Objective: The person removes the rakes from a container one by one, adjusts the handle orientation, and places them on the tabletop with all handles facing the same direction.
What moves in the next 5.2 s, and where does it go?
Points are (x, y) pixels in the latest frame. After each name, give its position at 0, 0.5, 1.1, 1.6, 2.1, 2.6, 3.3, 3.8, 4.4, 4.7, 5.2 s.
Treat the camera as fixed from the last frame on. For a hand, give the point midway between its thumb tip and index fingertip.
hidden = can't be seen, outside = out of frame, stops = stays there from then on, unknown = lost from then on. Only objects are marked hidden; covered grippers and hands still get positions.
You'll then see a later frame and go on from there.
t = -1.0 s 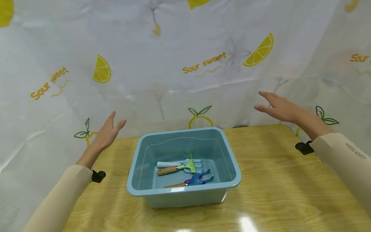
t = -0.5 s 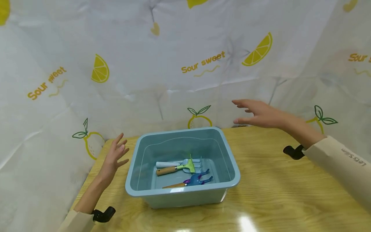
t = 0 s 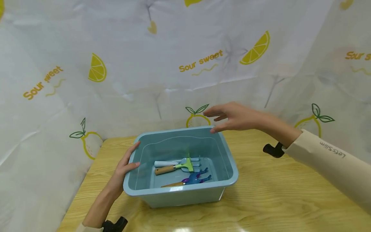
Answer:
green rake with wooden handle: (175, 167) (175, 167) (175, 167) (175, 167) (175, 167) (175, 167) (175, 167) (175, 170) (174, 170) (172, 167) (171, 156)
right hand: (212, 123) (190, 130) (173, 136) (166, 146) (165, 152) (165, 159) (166, 166) (167, 173) (167, 174) (164, 170) (161, 158)

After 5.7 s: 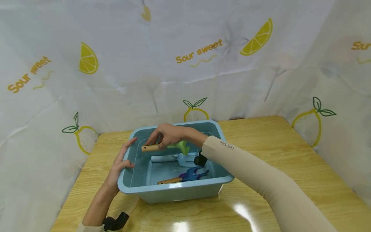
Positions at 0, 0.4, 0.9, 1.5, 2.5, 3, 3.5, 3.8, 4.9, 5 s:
green rake with wooden handle: (166, 147) (167, 144) (171, 135) (195, 119) (230, 108) (234, 117) (235, 126) (235, 128) stops
right hand: (156, 148) (157, 146) (160, 136) (184, 119) (222, 107) (228, 115) (228, 125) stops

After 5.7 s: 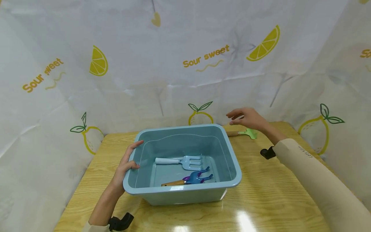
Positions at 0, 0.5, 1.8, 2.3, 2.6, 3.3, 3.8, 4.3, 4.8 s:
light blue rake: (179, 161) (179, 161) (179, 161) (179, 161) (179, 161) (177, 166) (177, 167) (176, 165) (171, 159)
right hand: (233, 120) (219, 112) (165, 148) (163, 156) (162, 162) (163, 167) (164, 168) (162, 168) (156, 162)

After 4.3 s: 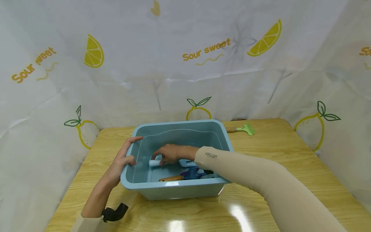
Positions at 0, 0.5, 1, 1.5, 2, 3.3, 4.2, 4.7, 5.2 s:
light blue rake: (174, 161) (170, 155) (172, 148) (175, 141) (178, 135) (217, 118) (244, 114) (253, 117) (247, 132)
right hand: (160, 163) (154, 158) (155, 150) (156, 143) (158, 137) (196, 116) (225, 110) (237, 114) (230, 129)

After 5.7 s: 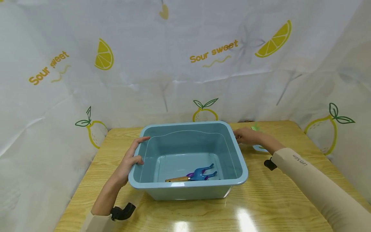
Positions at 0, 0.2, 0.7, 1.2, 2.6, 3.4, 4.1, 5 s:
right hand: (235, 142) (236, 143) (236, 145) (236, 144) (238, 117) (197, 122) (177, 140) (175, 160)

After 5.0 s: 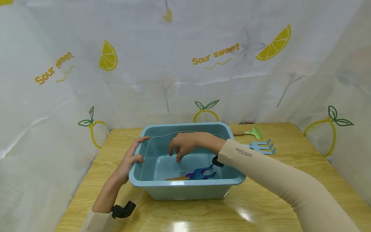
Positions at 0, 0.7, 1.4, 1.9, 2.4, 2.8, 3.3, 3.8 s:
dark blue rake with wooden handle: (190, 177) (190, 177) (190, 177) (189, 178) (187, 173) (185, 166) (184, 161) (187, 154)
purple rake with pink handle: hidden hidden hidden hidden (177, 179) (176, 172) (174, 166) (168, 160)
right hand: (177, 160) (170, 175) (166, 186) (163, 188) (161, 182) (162, 173) (159, 165) (158, 155)

